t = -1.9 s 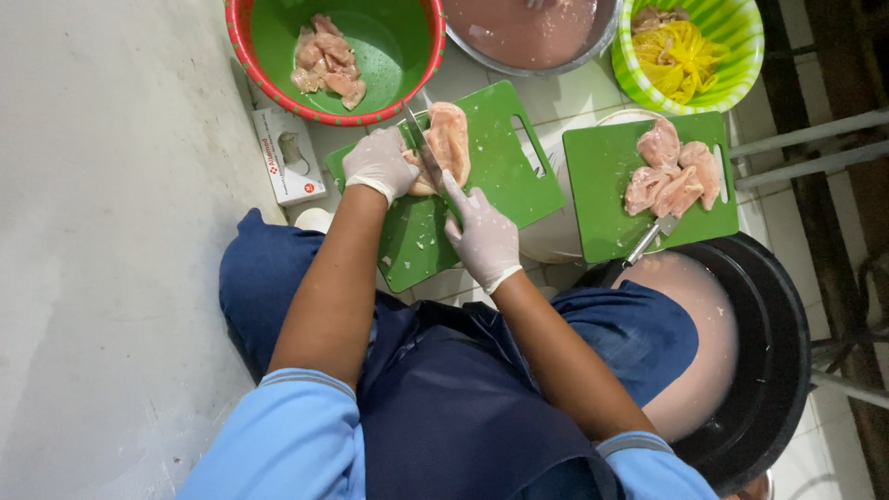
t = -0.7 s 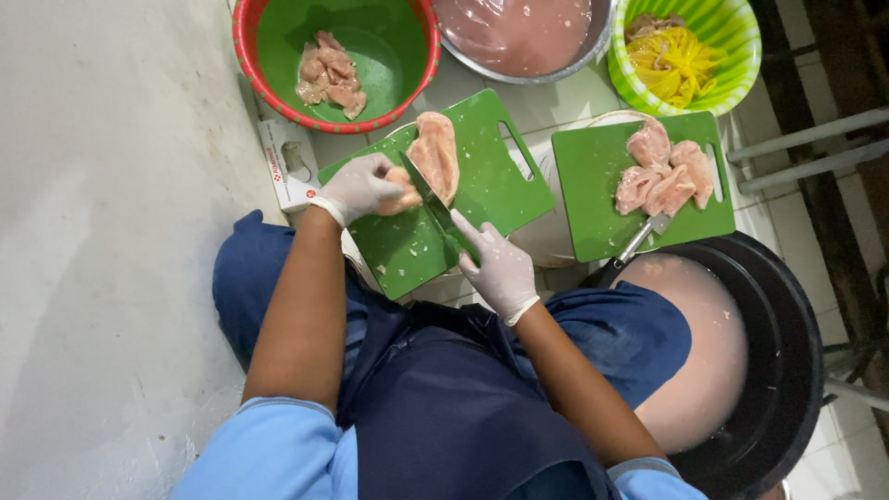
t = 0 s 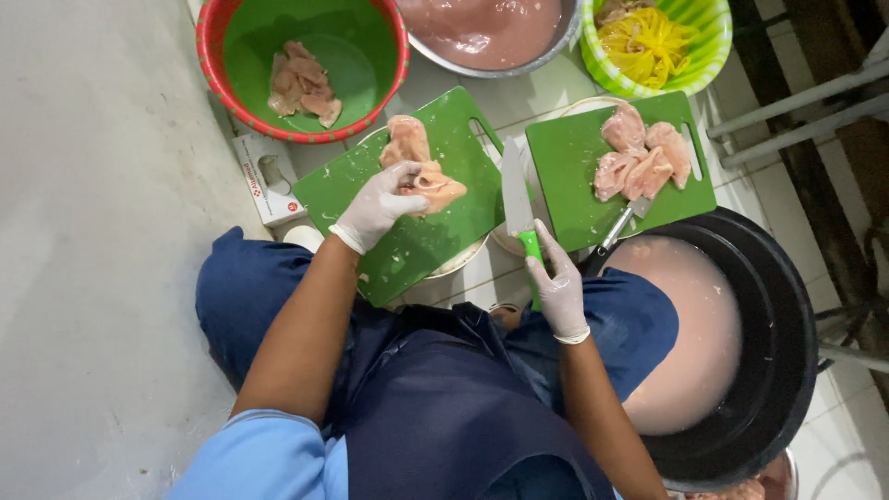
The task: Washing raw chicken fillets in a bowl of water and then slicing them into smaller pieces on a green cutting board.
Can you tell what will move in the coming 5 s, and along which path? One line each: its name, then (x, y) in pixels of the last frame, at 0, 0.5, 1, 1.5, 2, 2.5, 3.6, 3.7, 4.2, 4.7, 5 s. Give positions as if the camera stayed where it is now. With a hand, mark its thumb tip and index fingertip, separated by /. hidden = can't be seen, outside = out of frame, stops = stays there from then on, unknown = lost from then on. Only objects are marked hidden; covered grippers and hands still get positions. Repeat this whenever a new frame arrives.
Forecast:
green-handled kitchen knife: (524, 222) (534, 217) (530, 218) (527, 219) (529, 218) (499, 227) (505, 229) (504, 230) (507, 226) (496, 213) (482, 176)
large raw chicken fillet: (406, 143) (406, 143) (406, 143) (425, 166) (443, 170) (444, 203) (442, 185) stops
folded raw chicken piece: (435, 189) (311, 69) (308, 79) hidden hidden hidden hidden hidden hidden hidden hidden
left hand: (430, 205)/(432, 167) (294, 64)/(299, 62) (396, 164)/(387, 146) (414, 168)/(399, 153) (438, 161)/(427, 144) (449, 225)/(427, 199) (388, 195)/(392, 184) (390, 192)/(394, 179) (472, 223)/(460, 173) stops
right hand: (525, 260)/(534, 223) (538, 254)/(548, 220) (531, 252)/(545, 217) (529, 253)/(541, 220) (531, 250)/(543, 218) (507, 264)/(511, 230) (512, 268)/(518, 230) (511, 270)/(517, 232) (518, 261)/(520, 217) (505, 247)/(506, 206) (490, 207)/(494, 170)

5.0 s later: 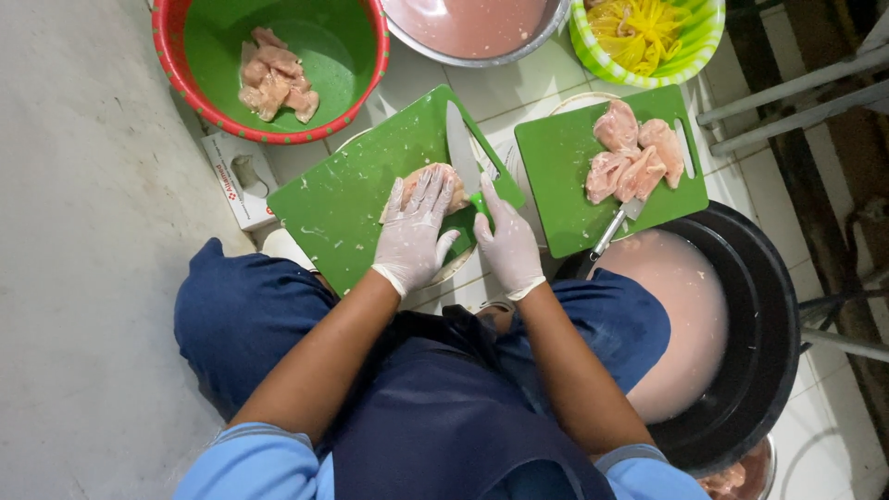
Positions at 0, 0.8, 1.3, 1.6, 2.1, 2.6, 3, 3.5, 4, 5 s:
green-handled kitchen knife: (472, 185) (468, 208) (462, 195) (462, 224) (453, 226) (446, 224) (449, 243) (442, 248) (435, 245) (425, 265)
left hand: (459, 235)/(453, 180) (460, 235)/(450, 180) (459, 235)/(451, 182) (461, 233)/(451, 180) (462, 229)/(453, 181) (417, 205)/(410, 171) (440, 230)/(421, 180) (442, 226)/(421, 179) (441, 223)/(421, 178) (438, 220)/(416, 176)
right hand: (481, 218)/(484, 179) (477, 243)/(481, 200) (469, 227)/(472, 188) (474, 259)/(475, 219) (457, 259)/(459, 222) (450, 256)/(455, 215) (459, 279)/(461, 238) (449, 281)/(448, 238) (440, 275)/(441, 238) (431, 289)/(430, 254)

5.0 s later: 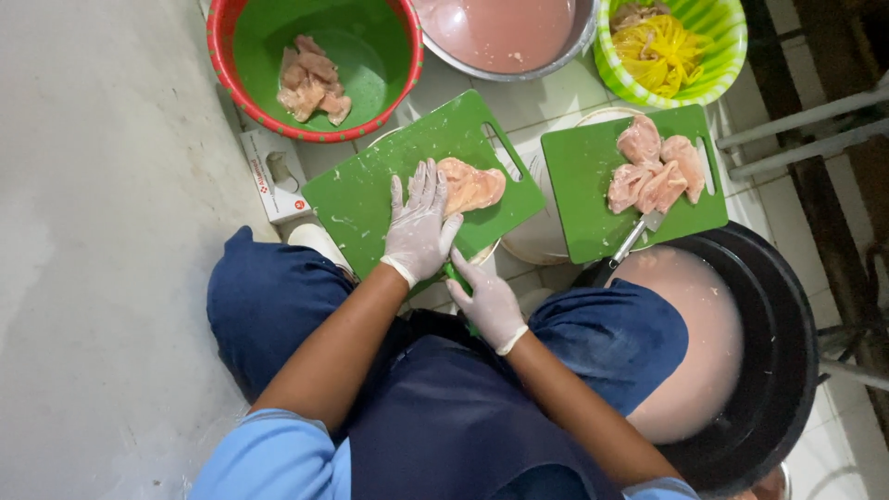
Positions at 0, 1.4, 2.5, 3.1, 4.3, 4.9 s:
green-handled kitchen knife: (446, 261) (503, 288) (593, 222) (447, 230) (524, 271) (562, 231)
thin raw chicken slice: hidden hidden (382, 139) (342, 129) hidden hidden
left hand: (462, 217)/(444, 174) (451, 215)/(447, 171) (374, 122)/(384, 113) (325, 115)/(325, 104) outside (457, 195)/(437, 168)
right hand: (450, 284)/(451, 251) (533, 300)/(516, 271) (601, 251)/(605, 218) (459, 266)/(456, 219) (537, 301)/(537, 266) (568, 260)/(575, 226)

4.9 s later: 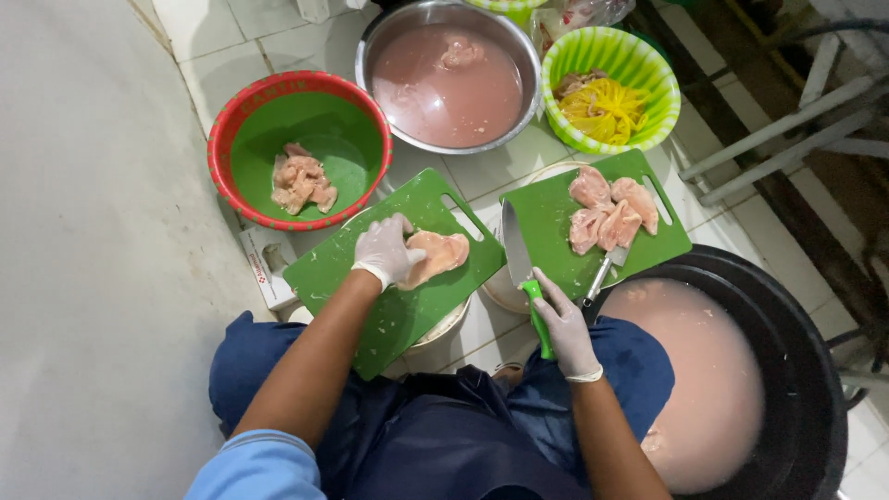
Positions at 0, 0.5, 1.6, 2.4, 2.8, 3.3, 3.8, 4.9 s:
green-handled kitchen knife: (525, 274) (520, 275) (493, 285) (489, 285) (487, 281) (475, 289) (467, 294) (494, 275)
left hand: (428, 256)/(408, 235) (430, 257)/(422, 254) (420, 286)/(406, 269) (415, 275)/(418, 250) (389, 278)/(399, 261) (449, 295)/(438, 248) (420, 282)/(404, 246) (455, 295)/(447, 248)
right hand: (535, 300)/(536, 267) (530, 300)/(532, 267) (501, 311)/(503, 280) (495, 315)/(500, 280) (497, 312)/(495, 273) (487, 319)/(483, 282) (478, 325)/(476, 285) (509, 300)/(499, 266)

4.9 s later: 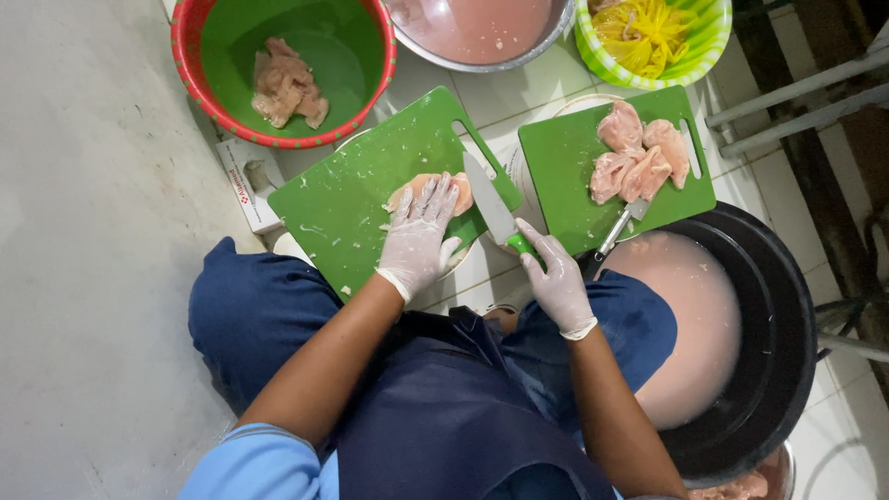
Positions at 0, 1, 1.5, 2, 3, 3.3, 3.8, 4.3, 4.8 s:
green-handled kitchen knife: (507, 228) (480, 209) (479, 227) (469, 233) (451, 231) (449, 228) (443, 230) (437, 243) (432, 250)
left hand: (459, 244)/(456, 191) (458, 245)/(457, 194) (459, 246)/(458, 195) (461, 244)/(459, 194) (440, 227)/(423, 182) (445, 240)/(427, 192) (444, 236)/(426, 190) (442, 228)/(424, 186) (439, 229)/(421, 187)
right hand: (520, 256)/(514, 219) (490, 236)/(487, 201) (492, 256)/(488, 220) (481, 262)/(478, 226) (458, 260)/(461, 223) (459, 257)/(460, 223) (450, 259)/(453, 225) (444, 270)/(446, 234) (440, 275)/(440, 239)

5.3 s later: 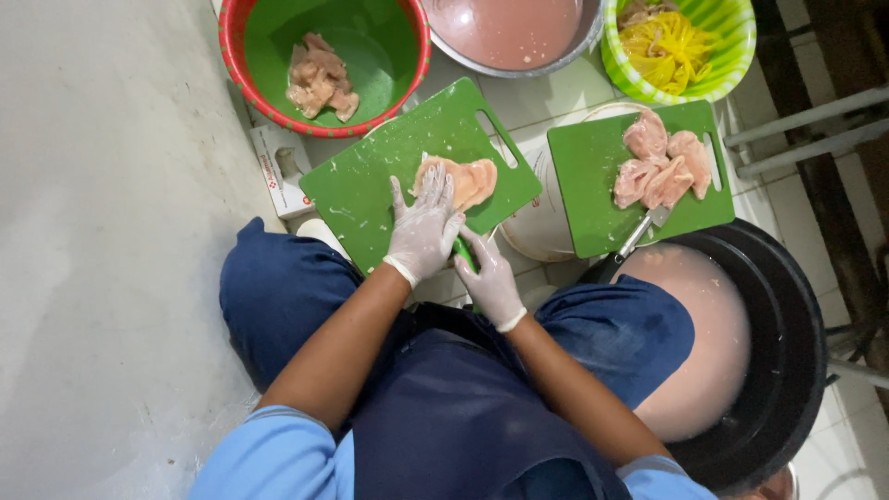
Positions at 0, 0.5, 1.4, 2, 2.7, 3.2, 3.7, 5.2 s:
green-handled kitchen knife: (453, 233) (451, 231) (468, 273) (619, 249) (621, 243) (556, 220) (526, 210) (494, 189)
thin raw chicken slice: hidden hidden hidden (424, 111) (322, 56) (327, 73) stops
left hand: (464, 214)/(450, 177) (480, 227)/(455, 182) (454, 183)/(457, 149) (429, 111)/(418, 103) outside (446, 163)/(445, 147) (489, 195)/(485, 161) (491, 219)/(487, 169)
right hand: (454, 258)/(457, 225) (447, 256)/(449, 233) (488, 299)/(477, 266) (627, 278)/(625, 238) (629, 272)/(623, 234) (557, 249)/(567, 210) (528, 238)/(536, 204) (500, 217)/(503, 182)

